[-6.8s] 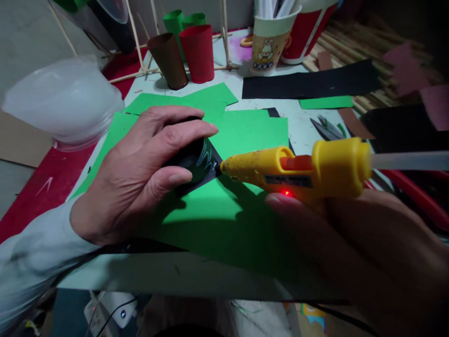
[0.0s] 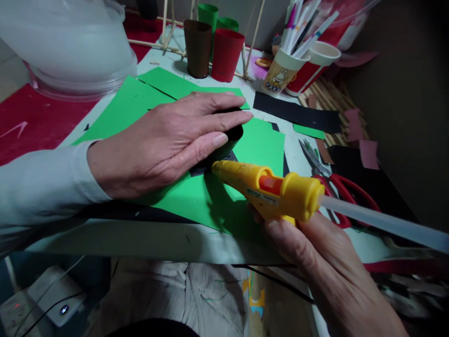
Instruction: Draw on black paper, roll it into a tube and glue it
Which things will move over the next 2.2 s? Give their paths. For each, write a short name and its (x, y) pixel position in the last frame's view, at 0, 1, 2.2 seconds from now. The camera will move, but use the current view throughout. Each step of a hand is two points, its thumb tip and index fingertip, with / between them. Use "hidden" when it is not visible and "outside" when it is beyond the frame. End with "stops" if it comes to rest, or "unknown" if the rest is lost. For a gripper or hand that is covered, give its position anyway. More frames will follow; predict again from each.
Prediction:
yellow hot glue gun: (267, 190) (289, 173) (318, 133)
black paper tube with blue drawings: (224, 142) (230, 137) (229, 134)
left hand: (226, 143)/(259, 120) (215, 144)/(261, 118) (221, 155)/(254, 121)
right hand: (264, 215)/(243, 206) (292, 193)/(271, 205) (322, 142)/(295, 170)

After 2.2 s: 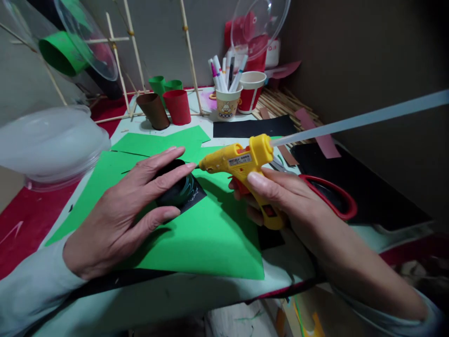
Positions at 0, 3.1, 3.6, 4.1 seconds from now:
yellow hot glue gun: (244, 164) (235, 248) (241, 244) (247, 233)
black paper tube with blue drawings: (176, 185) (171, 206) stops
left hand: (176, 204)/(195, 168) (170, 223)/(180, 222) stops
right hand: (247, 173)/(242, 197) (252, 287)/(226, 239) (254, 281)/(225, 240) (258, 267)/(231, 242)

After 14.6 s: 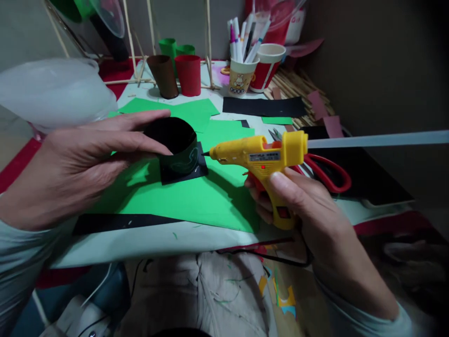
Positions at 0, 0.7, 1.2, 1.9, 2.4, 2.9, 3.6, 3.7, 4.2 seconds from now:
yellow hot glue gun: (267, 161) (266, 179) (258, 173) (249, 167) (306, 152) (304, 152) (302, 150) (304, 149) (281, 141)
black paper tube with blue drawings: (175, 148) (182, 149) (178, 148) (178, 148) (126, 98) hidden (111, 141) (124, 133) (138, 126)
small black paper square: (184, 168) (193, 172) (190, 171) (190, 171) (176, 126) hidden (162, 96) (165, 98) (164, 142)
left hand: (151, 157)/(170, 159) (175, 159)/(174, 163) (169, 164)/(174, 165) (169, 168)/(176, 167) (114, 133)/(135, 133) unknown
right hand: (266, 175)/(252, 188) (268, 201)/(266, 215) unknown

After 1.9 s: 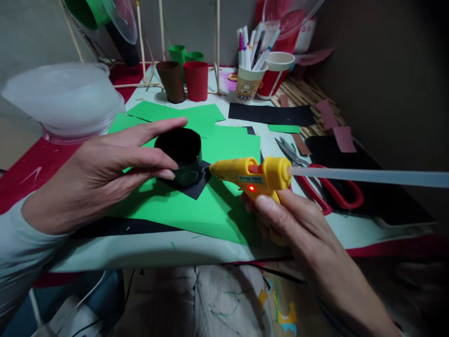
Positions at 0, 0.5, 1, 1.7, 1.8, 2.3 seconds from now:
yellow hot glue gun: (254, 178) (317, 168) (314, 166) (312, 164) (315, 163) (290, 153)
black paper tube with blue drawings: (181, 155) (130, 107) hidden (113, 148) (127, 142) (142, 132)
small black paper square: (192, 180) (180, 136) hidden (168, 105) (170, 106) (168, 149)
left hand: (171, 176)/(179, 174) (115, 142)/(137, 143) unknown
right hand: (259, 197)/(252, 217) (332, 182)/(287, 179) (327, 176)/(287, 168) (323, 173)/(284, 169) (325, 171)/(283, 169) (307, 155)/(260, 168)

